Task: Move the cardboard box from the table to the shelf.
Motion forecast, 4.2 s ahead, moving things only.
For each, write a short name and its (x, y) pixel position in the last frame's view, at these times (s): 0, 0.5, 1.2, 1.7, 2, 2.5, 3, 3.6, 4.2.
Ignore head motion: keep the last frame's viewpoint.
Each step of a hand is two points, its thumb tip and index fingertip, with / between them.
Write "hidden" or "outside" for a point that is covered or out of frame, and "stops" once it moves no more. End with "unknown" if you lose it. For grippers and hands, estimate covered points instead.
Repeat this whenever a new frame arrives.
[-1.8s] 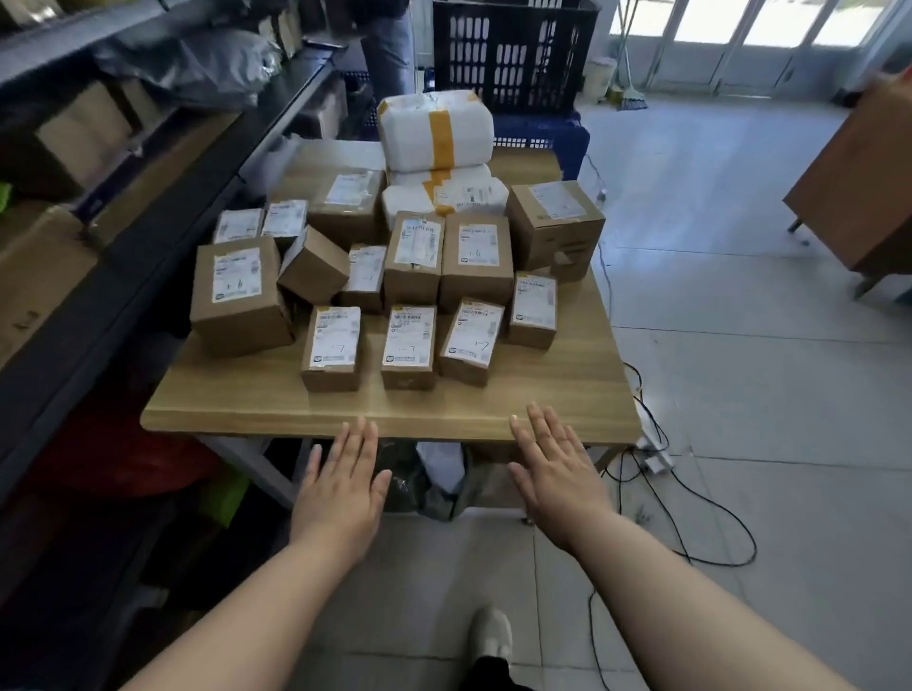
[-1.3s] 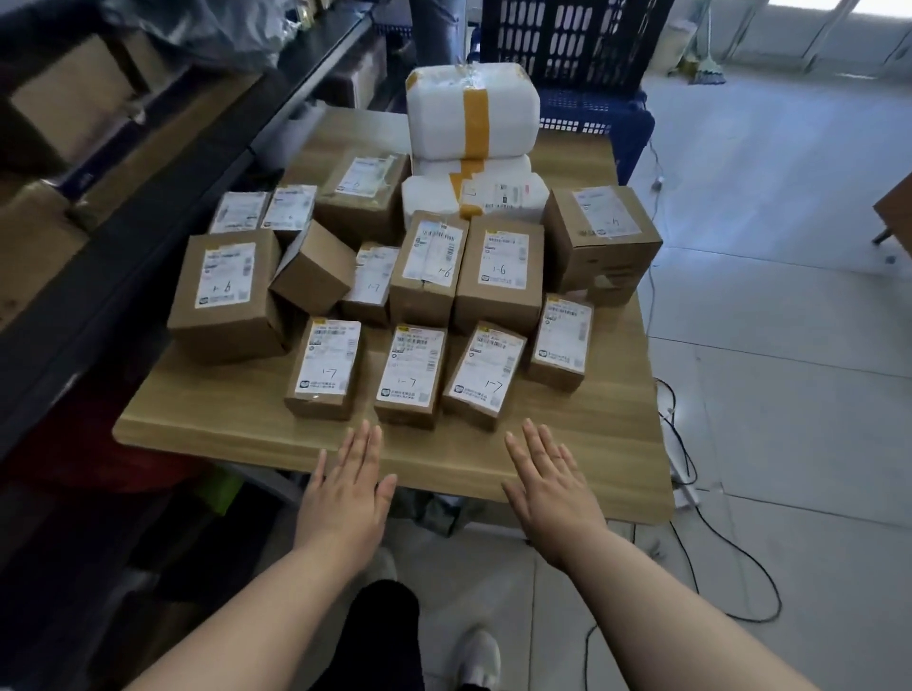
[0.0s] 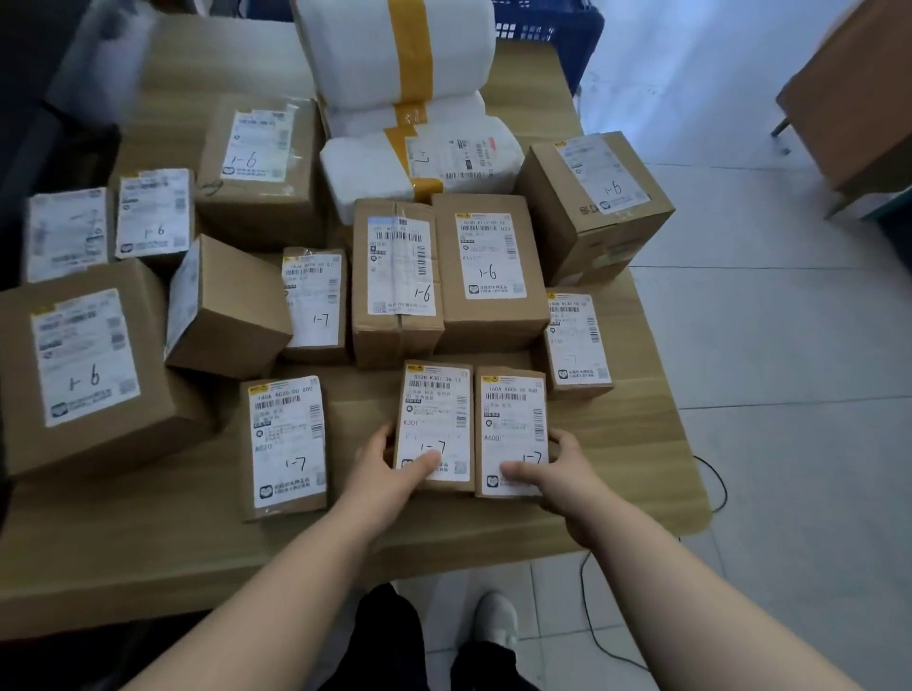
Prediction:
small cardboard box labeled K301 1-7: (436, 426) (450, 522) hidden hidden hidden hidden hidden hidden hidden
small cardboard box labeled A600 1-7: (512, 432) (536, 424) hidden hidden hidden hidden hidden hidden hidden
left hand: (443, 452)/(403, 419) (502, 567)/(387, 485) unknown
right hand: (500, 474)/(538, 433) (578, 512)/(584, 411) unknown

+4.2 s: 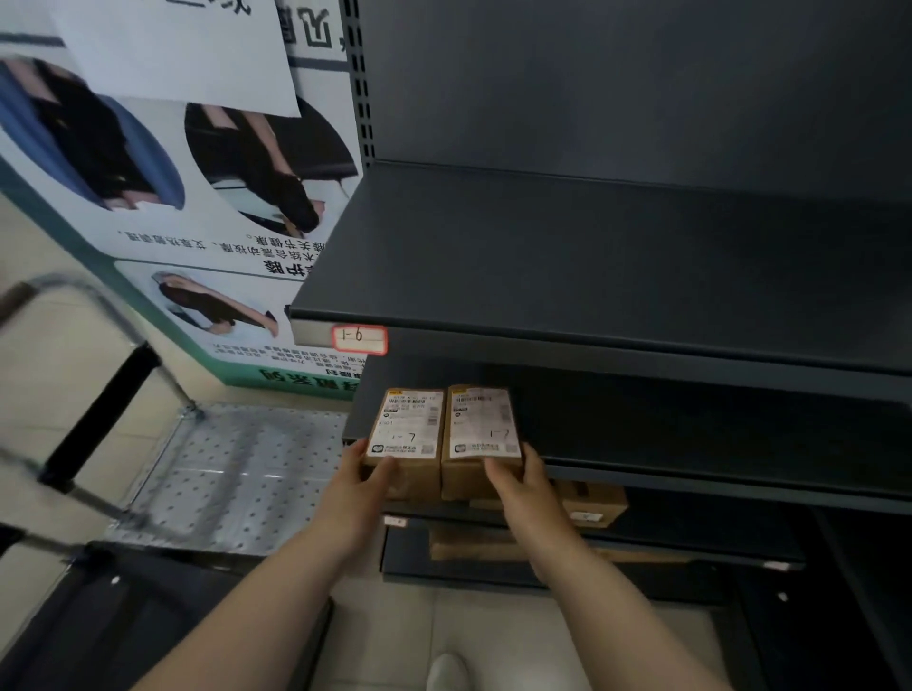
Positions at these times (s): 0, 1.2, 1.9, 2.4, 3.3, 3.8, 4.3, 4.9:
small cardboard box labeled K301 1-7: (406, 439) (400, 386) (395, 377) hidden hidden hidden hidden hidden
small cardboard box labeled A600 1-7: (480, 437) (464, 397) (462, 390) (462, 390) hidden hidden hidden hidden
left hand: (391, 455)/(376, 433) (415, 422)/(410, 381) (480, 495)/(491, 450) outside unknown
right hand: (488, 453)/(510, 427) (467, 415)/(469, 385) (494, 501)/(512, 505) outside unknown

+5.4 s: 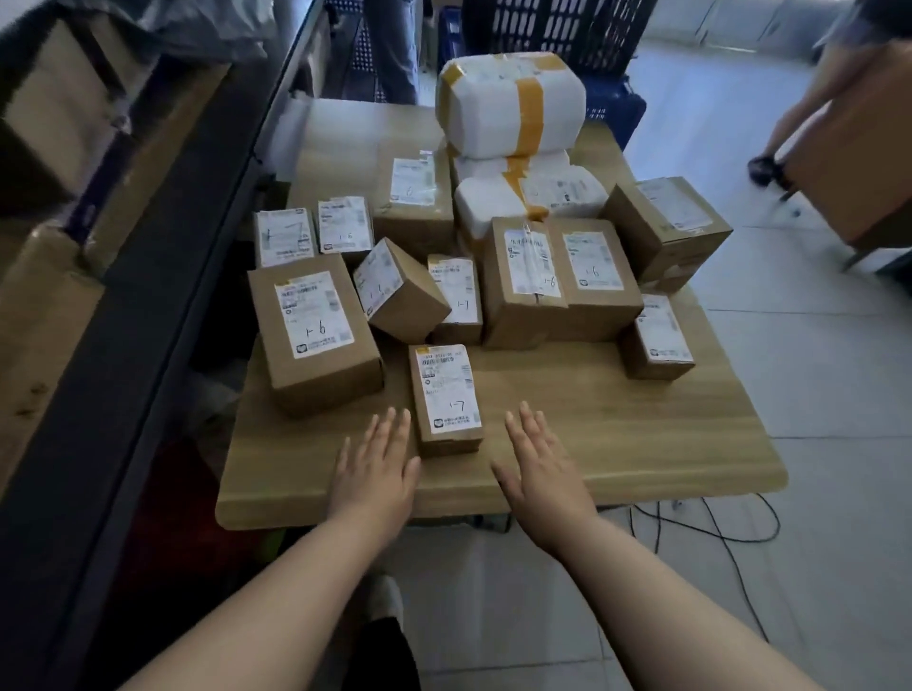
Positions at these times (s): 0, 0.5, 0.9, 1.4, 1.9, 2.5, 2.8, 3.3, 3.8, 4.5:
small cardboard box labeled A020 1-7: (445, 396) (461, 395) (503, 361) (584, 318) (572, 323) (602, 319) (570, 266) (458, 190) (264, 522) hidden
small cardboard box labeled A130 1-7: (657, 338) (657, 338) (657, 338) (657, 338) (646, 329) (686, 387) (695, 277) (568, 162) (392, 352) hidden
left hand: (414, 449)/(401, 403) (454, 409)/(447, 399) (498, 392)/(469, 359) (614, 338)/(547, 314) (611, 338)/(539, 323) (626, 332)/(554, 305) (590, 289)/(534, 259) (498, 217)/(420, 192) (438, 571)/(172, 609) unknown
right hand: (493, 454)/(511, 402) (465, 408)/(476, 397) (519, 381)/(534, 354) (655, 314)/(656, 306) (625, 335)/(667, 330) (682, 379)/(701, 398) (684, 291)/(701, 277) (576, 180)/(567, 155) (441, 368)/(417, 312) unknown

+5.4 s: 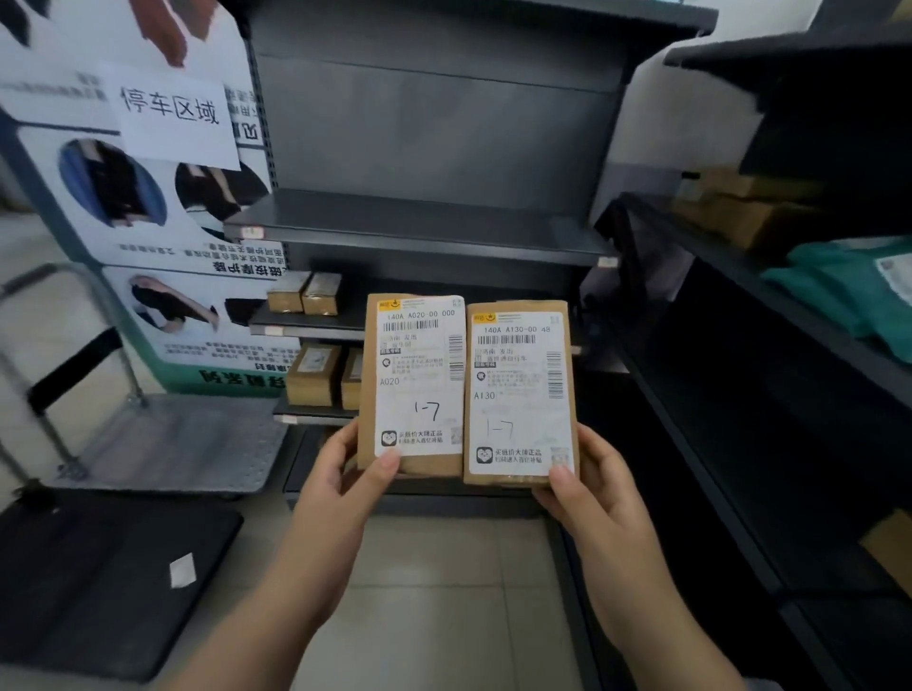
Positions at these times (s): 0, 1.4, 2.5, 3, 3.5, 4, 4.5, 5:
small cardboard box labeled A020 1-7: (413, 385) (342, 297) (356, 284) (357, 286) (357, 288) (349, 275) (349, 275) hidden
small cardboard box labeled A130 1-7: (519, 392) (378, 292) (383, 275) (392, 288) (393, 288) (383, 278) (383, 278) hidden
left hand: (410, 448)/(383, 410) (329, 319)/(338, 313) (358, 319)/(355, 298) (368, 311)/(365, 293) (370, 305)/(367, 290) (356, 304)/(360, 300) (380, 342)/(410, 331) (392, 515)/(456, 515)
right hand: (557, 476)/(562, 420) (391, 311)/(399, 310) (377, 309)/(394, 294) (386, 311)/(397, 297) (388, 306)/(398, 291) (372, 314)/(404, 315) (396, 356)/(437, 353) (365, 611)/(425, 688)

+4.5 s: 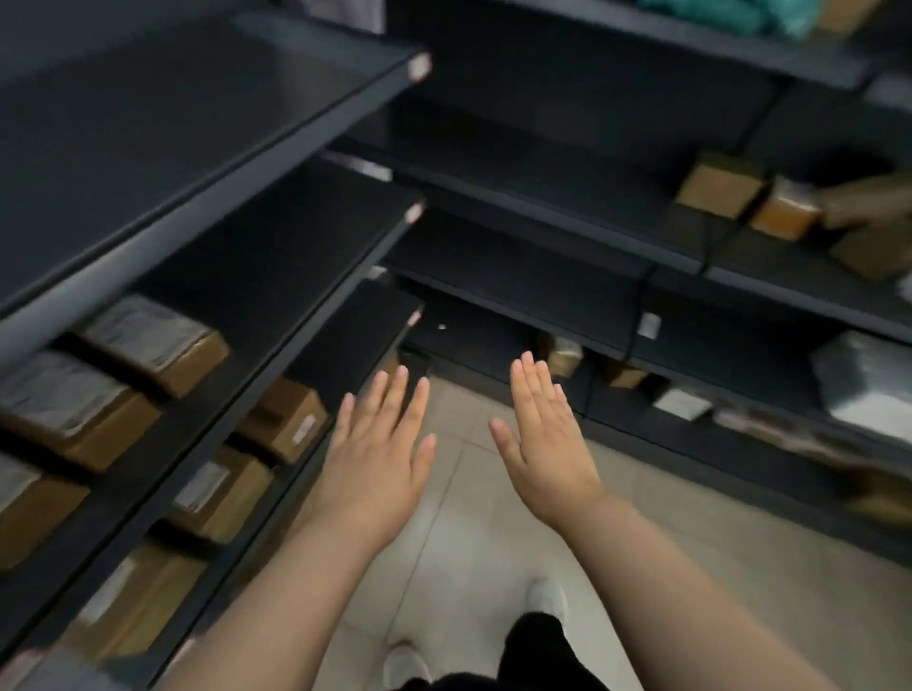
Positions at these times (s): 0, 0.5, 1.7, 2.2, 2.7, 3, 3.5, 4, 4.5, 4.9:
left hand: (429, 432)/(417, 370) outside outside outside outside outside outside outside outside outside
right hand: (495, 420)/(516, 356) outside outside outside unknown

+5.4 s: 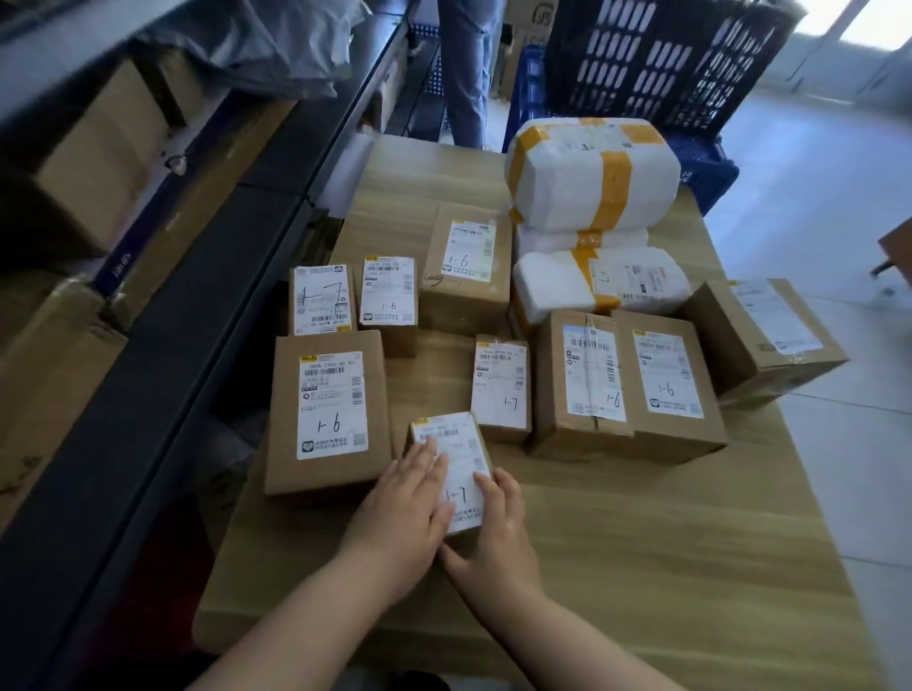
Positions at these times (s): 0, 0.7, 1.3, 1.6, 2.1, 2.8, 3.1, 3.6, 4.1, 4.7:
deep cardboard box marked 1-7: (449, 470) (438, 481) (436, 480) (436, 484) (452, 477) (462, 477) (448, 476) outside hidden hidden
narrow cardboard box marked 1-7: (502, 388) (502, 369) (494, 433) (508, 499) (518, 518) (528, 494) (536, 494) (563, 593) hidden hidden
left hand: (452, 483)/(445, 431) (443, 494)/(447, 453) (439, 501)/(445, 456) (450, 527)/(440, 470) (440, 515)/(418, 483) (469, 496)/(418, 482) (463, 534)/(431, 500) outside unknown
right hand: (431, 537)/(473, 469) (466, 402)/(472, 372) (476, 491)/(478, 432) (487, 543)/(495, 494) (522, 554)/(549, 503) (512, 540)/(547, 490) (574, 525)/(559, 498) (634, 626)/(589, 554) unknown

